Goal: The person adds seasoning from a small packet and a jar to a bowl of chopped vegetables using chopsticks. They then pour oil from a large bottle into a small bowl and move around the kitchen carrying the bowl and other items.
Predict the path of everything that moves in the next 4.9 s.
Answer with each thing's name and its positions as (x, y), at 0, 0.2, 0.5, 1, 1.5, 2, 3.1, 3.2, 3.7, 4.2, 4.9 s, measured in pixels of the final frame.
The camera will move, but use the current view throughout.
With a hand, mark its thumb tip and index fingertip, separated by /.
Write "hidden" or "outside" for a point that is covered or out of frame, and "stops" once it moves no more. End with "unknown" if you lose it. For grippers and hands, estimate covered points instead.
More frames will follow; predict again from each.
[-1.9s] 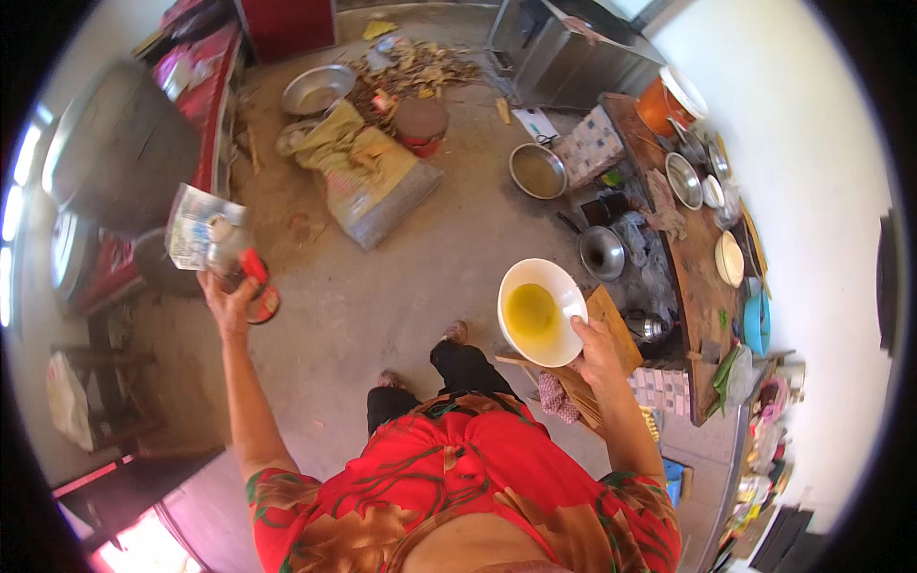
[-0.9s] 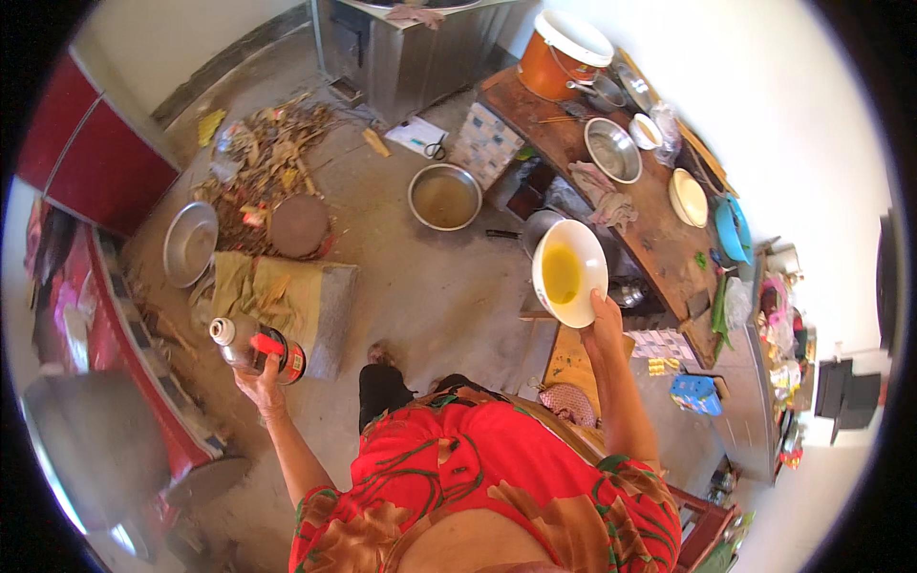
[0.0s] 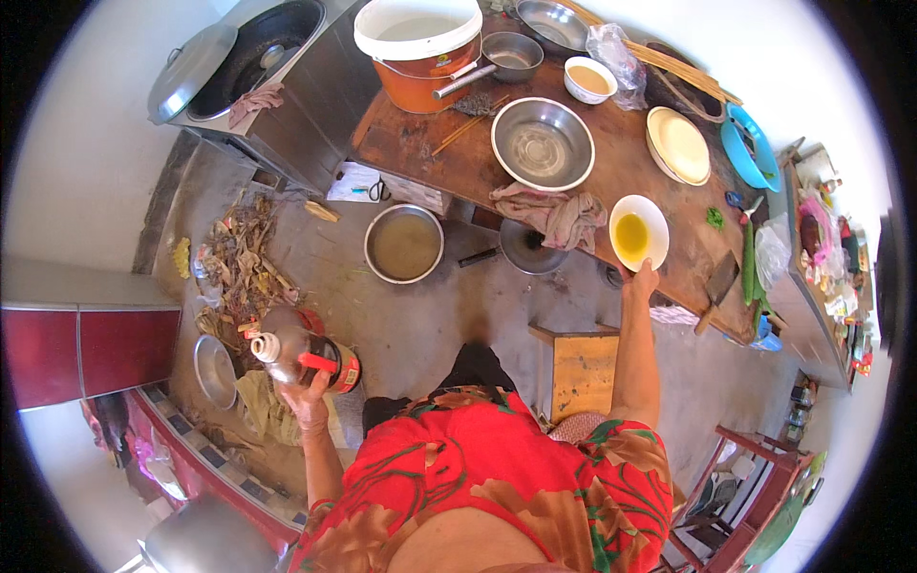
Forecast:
white bowl of yellow oil: (638, 233) (639, 219) (643, 214) (647, 202) stops
dark sauce bottle with red handle: (305, 357) (342, 313) (379, 275) (437, 239) (517, 225) (634, 168) (637, 151) (628, 152) stops
left hand: (324, 373)/(293, 345) (360, 338)/(327, 305) (388, 305)/(356, 273) (447, 272)/(423, 239) (514, 262)/(498, 217) (472, 290)/(469, 257) (403, 325)/(393, 308) (398, 324)/(387, 308) (392, 374)/(384, 365) (398, 394)/(391, 385) (403, 465)/(401, 468)
right hand: (649, 257)/(646, 250) (647, 242)/(645, 236) (651, 237)/(647, 234) (585, 238)/(588, 231) (511, 268)/(519, 260) (645, 194)/(642, 193) (640, 170)/(648, 162) (631, 174)/(639, 167) (519, 279)/(522, 291) (480, 270)/(492, 286) (431, 317)/(428, 297)

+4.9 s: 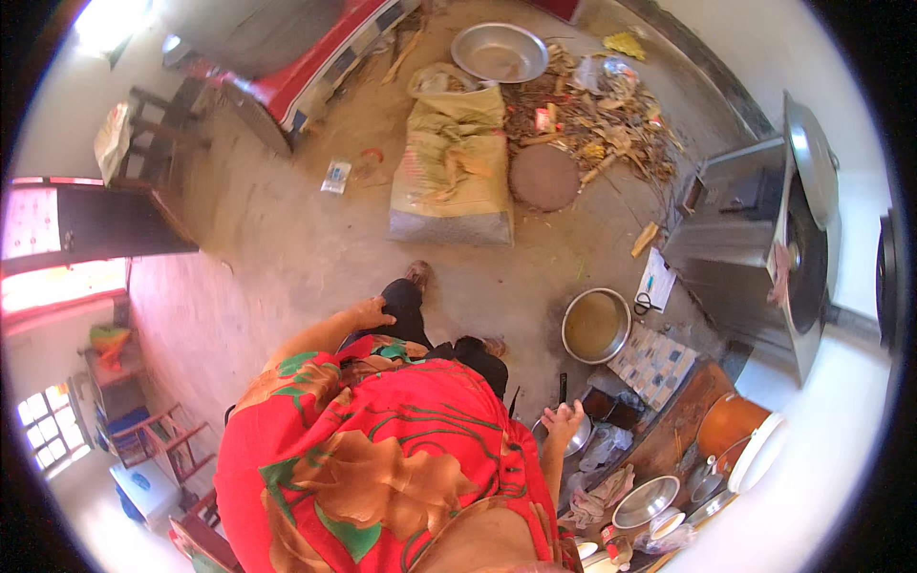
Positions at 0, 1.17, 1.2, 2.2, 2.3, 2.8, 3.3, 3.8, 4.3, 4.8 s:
left hand: (395, 321)/(384, 306) (277, 300)/(279, 308) (274, 295)/(277, 303) (238, 218)/(241, 223) (239, 211)/(243, 216) (277, 137)/(280, 140) (320, 55)/(322, 49) (341, 44)/(347, 35) (338, 54)/(343, 48) (337, 57)/(343, 48)
right hand: (562, 407)/(575, 401) (464, 304)/(471, 298) (456, 295)/(464, 289) (425, 166)/(429, 169) (429, 146)/(433, 148) (416, 113)/(422, 116) (432, 135)/(434, 137) (463, 101)/(465, 101) (479, 97)/(489, 82) (477, 97)/(482, 85)

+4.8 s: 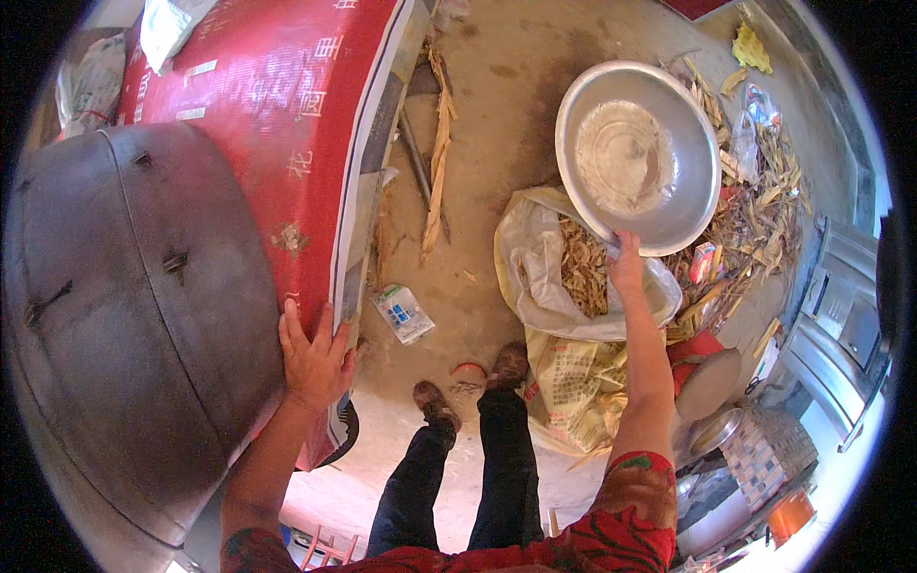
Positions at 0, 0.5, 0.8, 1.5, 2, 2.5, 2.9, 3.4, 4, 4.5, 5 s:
large empty steel basin: (638, 159) (639, 180) (629, 213) (599, 480) (552, 549) (484, 565) (439, 565) outside outside outside (272, 567)
left hand: (350, 354)/(343, 323) (350, 355)/(343, 324) (352, 350)/(342, 315) (385, 417)/(376, 388) (416, 535)/(413, 516) (439, 558)/(428, 541) outside/(436, 565) (449, 560)/(452, 554) outside (401, 565)/(405, 562) outside/(364, 571)
right hand: (615, 256)/(620, 231) (635, 256)/(632, 245) (638, 289)/(633, 279) (628, 520)/(624, 515) outside outside outside outside outside outside outside

